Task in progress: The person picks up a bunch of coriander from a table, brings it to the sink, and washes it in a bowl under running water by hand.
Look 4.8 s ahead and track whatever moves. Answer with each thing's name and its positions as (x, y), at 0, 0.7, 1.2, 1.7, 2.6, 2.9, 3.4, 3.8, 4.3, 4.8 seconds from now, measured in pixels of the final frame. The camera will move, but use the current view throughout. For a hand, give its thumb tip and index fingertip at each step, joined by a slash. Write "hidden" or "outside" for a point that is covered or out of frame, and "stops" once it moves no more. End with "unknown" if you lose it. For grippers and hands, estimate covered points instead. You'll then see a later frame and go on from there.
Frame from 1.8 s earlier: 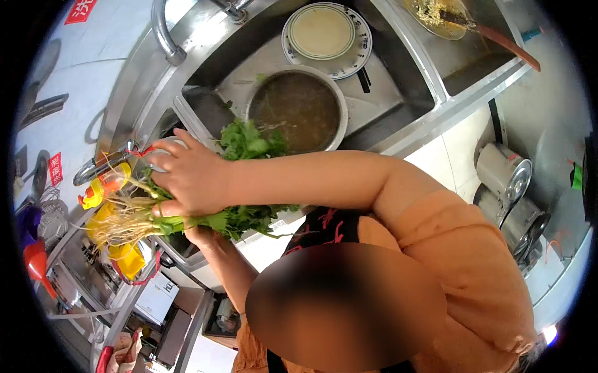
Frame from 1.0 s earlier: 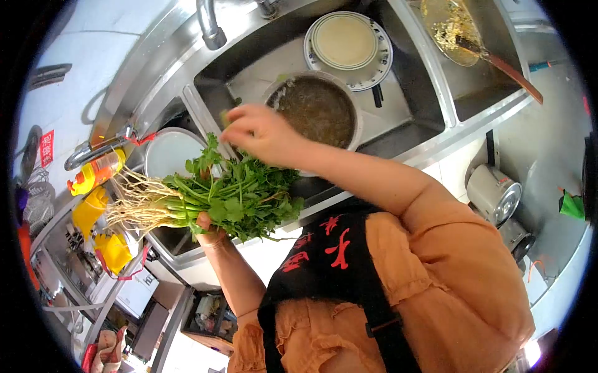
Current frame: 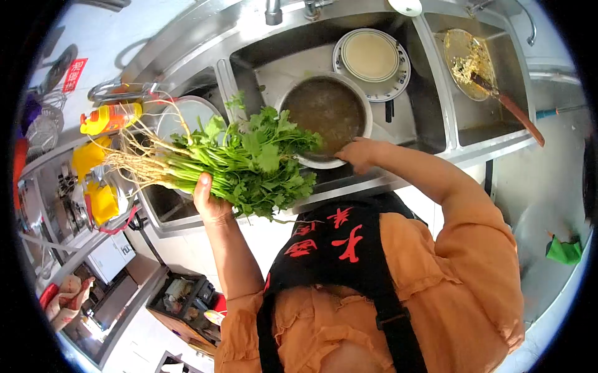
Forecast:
bunch of coriander: (224, 163) (190, 162) (178, 179) (122, 215) (208, 99) (203, 99) (206, 98) (205, 96) (187, 100) (178, 99)
stainless steel bowl: (324, 118) (312, 155) (327, 115) (224, 104) (199, 85) (198, 86) (201, 86) (200, 87) (201, 85) (183, 88)
left hand: (204, 177)/(200, 152) (156, 177)/(159, 153) (133, 203)/(132, 176) (90, 243)/(88, 215) (188, 100)/(188, 98) (136, 99)/(128, 93) (138, 114)/(144, 108) (167, 123)/(160, 121) (177, 124)/(177, 119) (165, 122)/(166, 115)
right hand: (356, 167)/(343, 159) (320, 136)/(323, 135) (379, 88)/(360, 93) (257, 156)/(257, 151) (232, 129)/(223, 122) (232, 124)/(222, 118) (234, 126)/(223, 119) (231, 126)/(219, 118) (199, 83)/(187, 80) (154, 72)/(144, 72)

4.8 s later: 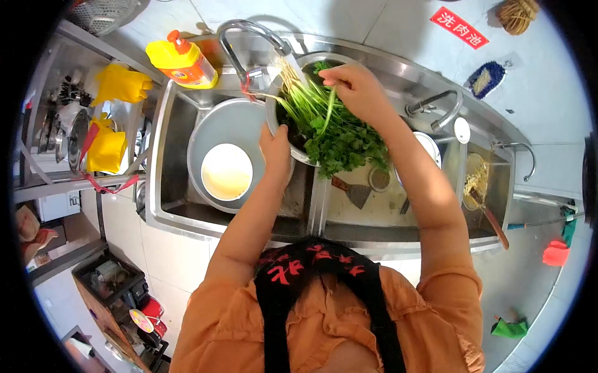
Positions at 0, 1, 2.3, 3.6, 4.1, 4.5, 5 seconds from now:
bunch of coriander: (329, 121) (322, 121) (323, 122) (329, 128) (332, 127) (327, 116) (339, 110)
left hand: (285, 125)/(282, 119) (284, 131)/(261, 116) (297, 89)/(300, 85) (285, 122)/(279, 107) (284, 124)/(279, 108) (279, 120)/(272, 104) (280, 120)/(274, 104)
right hand: (338, 84)/(325, 72) (300, 81)/(317, 66) (304, 80)/(300, 77) (289, 109)/(299, 100) (303, 117)/(310, 100) (315, 87)/(311, 68) (294, 121)/(294, 101)

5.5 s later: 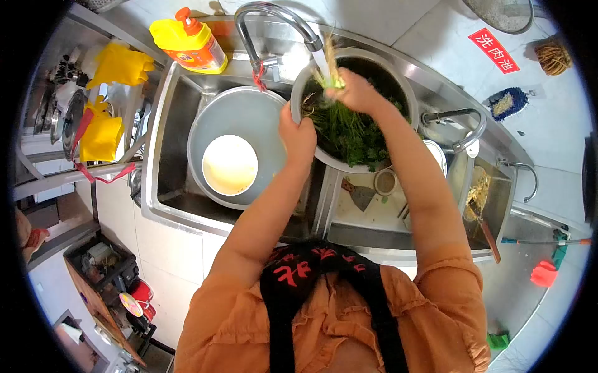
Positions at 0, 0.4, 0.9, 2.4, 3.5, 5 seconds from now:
bunch of coriander: (346, 126) (348, 124) (342, 102) (358, 108) (344, 125) (351, 117)
stainless steel bowl: (354, 110) (356, 112) (363, 114) (359, 110) (359, 111) (347, 98)
left hand: (304, 119)/(298, 102) (305, 117)/(300, 100) (313, 117)/(303, 99) (307, 114)/(300, 98) (308, 114)/(303, 100) (300, 107)/(293, 89)
right hand: (326, 93)/(333, 76) (332, 102)/(338, 83) (318, 120)/(321, 105) (315, 111)/(321, 94) (328, 108)/(335, 78) (320, 100)/(322, 92)

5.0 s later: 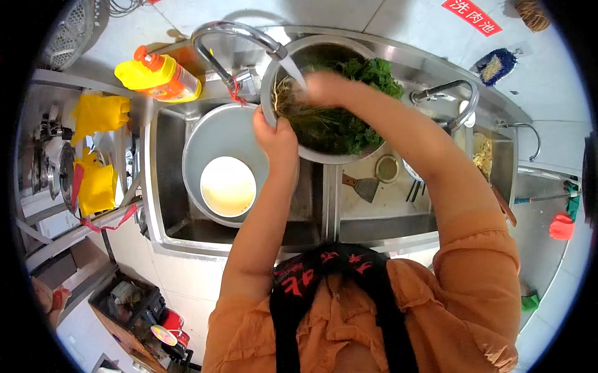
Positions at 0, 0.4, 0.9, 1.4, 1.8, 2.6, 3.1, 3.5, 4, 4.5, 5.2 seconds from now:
bunch of coriander: (338, 112) (340, 118) (347, 93) (352, 97) (355, 95) (351, 103) (351, 106) (355, 105) (347, 116) (358, 95) (355, 102)
stainless steel bowl: (327, 99) (329, 106) (331, 100) (332, 99) (338, 100) stops
right hand: (301, 104)/(302, 95) (311, 105)/(310, 90) (310, 120)/(296, 94) (302, 102)/(304, 90) (315, 110)/(311, 98) (389, 79)/(391, 78) outside/(400, 4) unknown

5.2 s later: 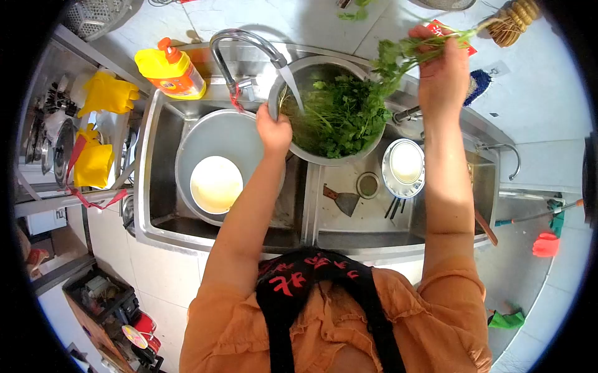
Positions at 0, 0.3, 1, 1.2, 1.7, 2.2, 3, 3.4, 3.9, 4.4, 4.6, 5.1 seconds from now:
bunch of coriander: (341, 114) (341, 114) (344, 110) (341, 114) (346, 114) (342, 116) (342, 120) (336, 119) (345, 113) (344, 113) (334, 124) (346, 117)
right hand: (452, 39)/(438, 24) (413, 44)/(399, 36) (298, 123)/(297, 101) (307, 118)/(310, 100) (307, 115)/(302, 112) (317, 122)/(304, 114) (313, 114)/(313, 95) (319, 102)/(323, 84) (307, 128)/(301, 106) (309, 107)/(310, 90) (308, 110)/(312, 98) (313, 138)/(304, 122)

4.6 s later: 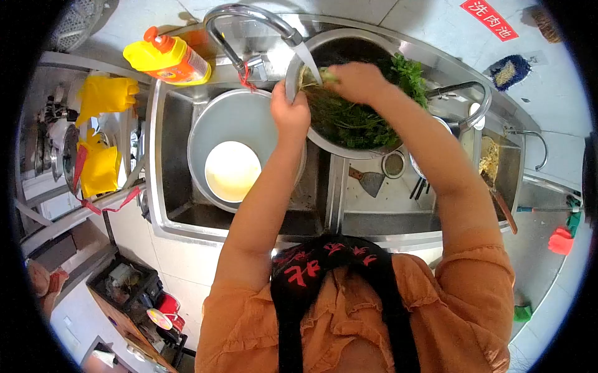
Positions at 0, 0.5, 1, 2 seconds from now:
bunch of coriander: (360, 104) (372, 95) (372, 91) (363, 98)
left hand: (298, 94)/(292, 81) (301, 91)/(295, 79) (269, 92)/(270, 90) (259, 62)/(263, 54)
right hand: (330, 90)/(333, 75) (337, 120)/(325, 101) (339, 116)/(328, 99) (408, 84)/(421, 62)

